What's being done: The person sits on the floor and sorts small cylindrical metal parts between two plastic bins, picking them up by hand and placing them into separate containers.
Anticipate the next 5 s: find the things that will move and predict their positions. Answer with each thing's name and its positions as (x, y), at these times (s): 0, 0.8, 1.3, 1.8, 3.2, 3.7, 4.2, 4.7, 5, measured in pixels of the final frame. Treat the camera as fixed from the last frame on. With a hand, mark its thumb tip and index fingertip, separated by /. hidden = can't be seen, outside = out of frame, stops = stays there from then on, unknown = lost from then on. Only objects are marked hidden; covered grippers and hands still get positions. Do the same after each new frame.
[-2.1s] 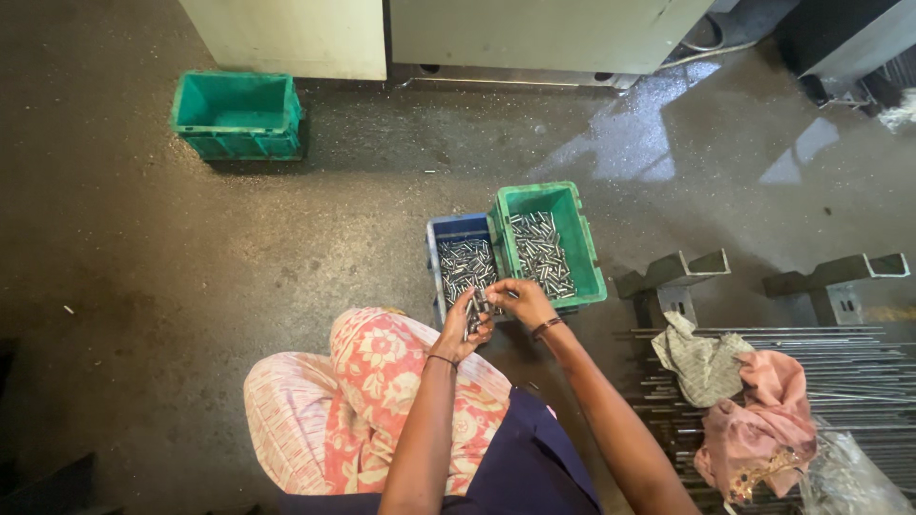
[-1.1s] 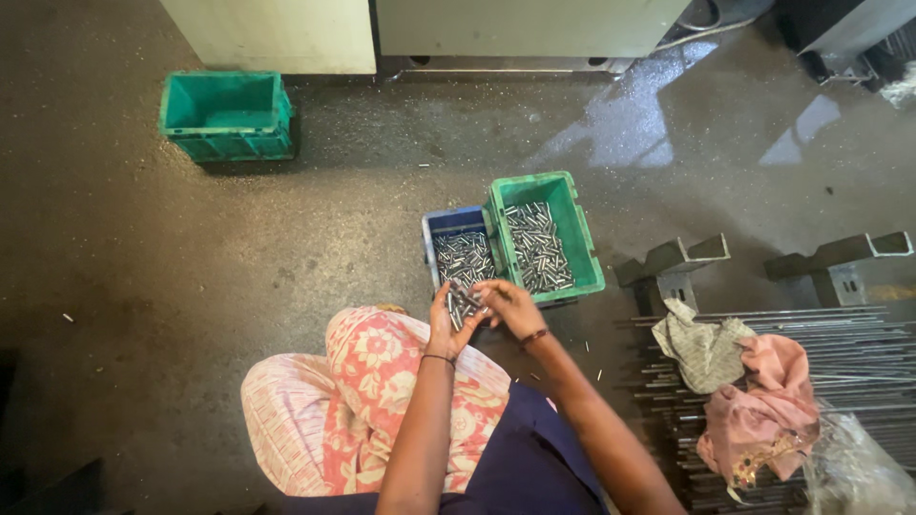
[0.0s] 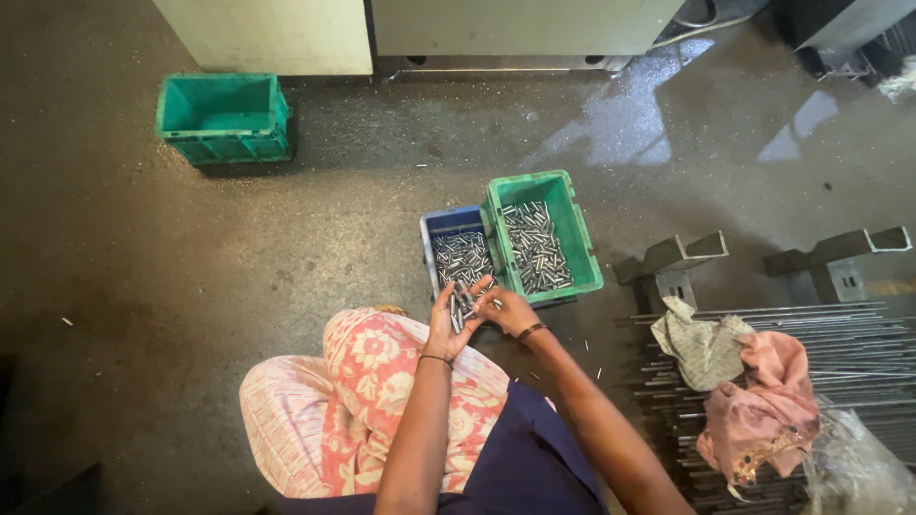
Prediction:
left hand: (449, 281)/(465, 291) (454, 279)/(470, 286) (455, 281)/(478, 285) (460, 282)/(484, 288) (456, 279)/(486, 283) (443, 276)/(480, 271) (454, 283)/(476, 287) (457, 282)/(485, 286) (447, 278)/(464, 286)
right hand: (477, 310)/(482, 309) (471, 307)/(475, 291) (486, 285)/(479, 288) (489, 281)/(479, 290) (498, 274)/(489, 284) (472, 317)/(476, 308) (481, 290)/(474, 287) (501, 270)/(493, 285) (470, 316)/(474, 306)

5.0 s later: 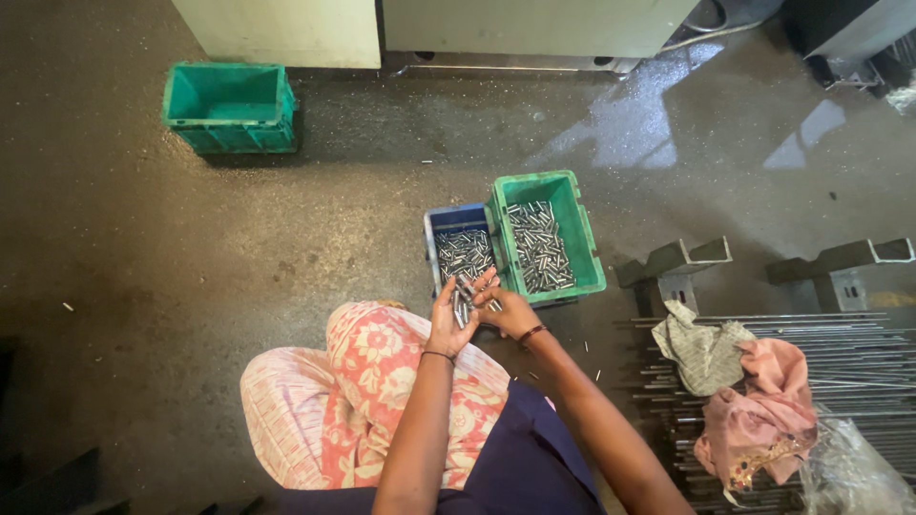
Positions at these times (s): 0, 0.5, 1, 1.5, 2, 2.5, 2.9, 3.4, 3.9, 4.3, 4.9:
few small metal pins: (494, 303) (495, 307) (506, 287) (507, 255) hidden hidden hidden hidden hidden hidden hidden
few small metal pins: hidden hidden hidden hidden hidden (485, 279) (487, 284) (469, 297) (492, 283) stops
left hand: (453, 275)/(470, 284) (454, 277)/(490, 276) (464, 281)/(487, 287) (441, 277)/(466, 272) (442, 278)/(458, 273) (458, 277)/(483, 280) (450, 273)/(477, 277) (449, 274)/(481, 267) (459, 277)/(479, 277) (462, 276)/(494, 277) (465, 279)/(488, 284)
right hand: (475, 315)/(479, 305) (478, 316)/(481, 311) (490, 292)/(482, 285) (507, 254)/(501, 242) (463, 294)/(476, 286) (485, 278)/(478, 280) (495, 270)/(485, 282) (460, 308)/(463, 285) (483, 288)/(489, 280) (485, 296)/(482, 289) (489, 286)/(482, 283)

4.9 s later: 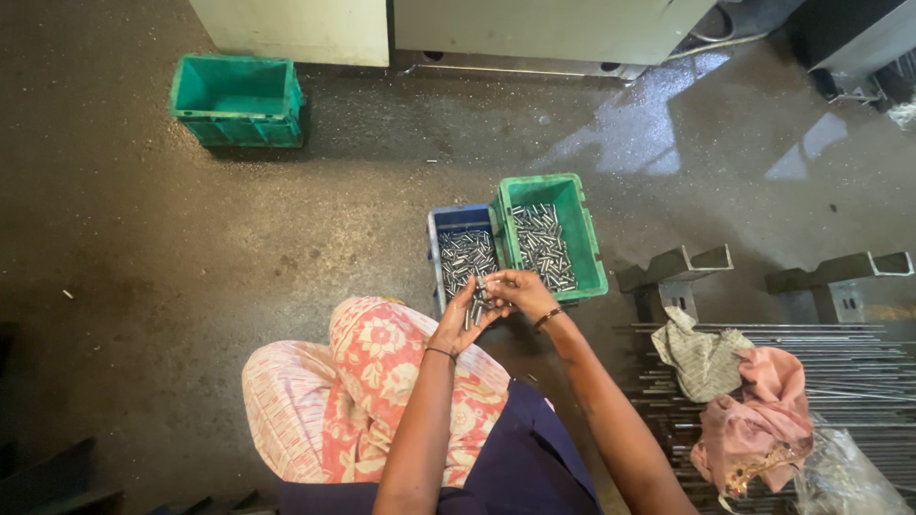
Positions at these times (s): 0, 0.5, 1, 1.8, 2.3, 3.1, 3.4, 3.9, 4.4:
few small metal pins: (495, 285) (498, 299) (497, 286) (507, 289) (499, 299) (501, 286) (507, 288) (513, 293) (489, 299)
right hand: (493, 285)/(485, 283) (481, 312)/(483, 298) (495, 285)/(487, 282) (496, 282)/(489, 282) (480, 300)/(483, 298) (487, 287)/(481, 282) (495, 291)/(488, 286) (510, 278)/(498, 280) (470, 304)/(473, 303)

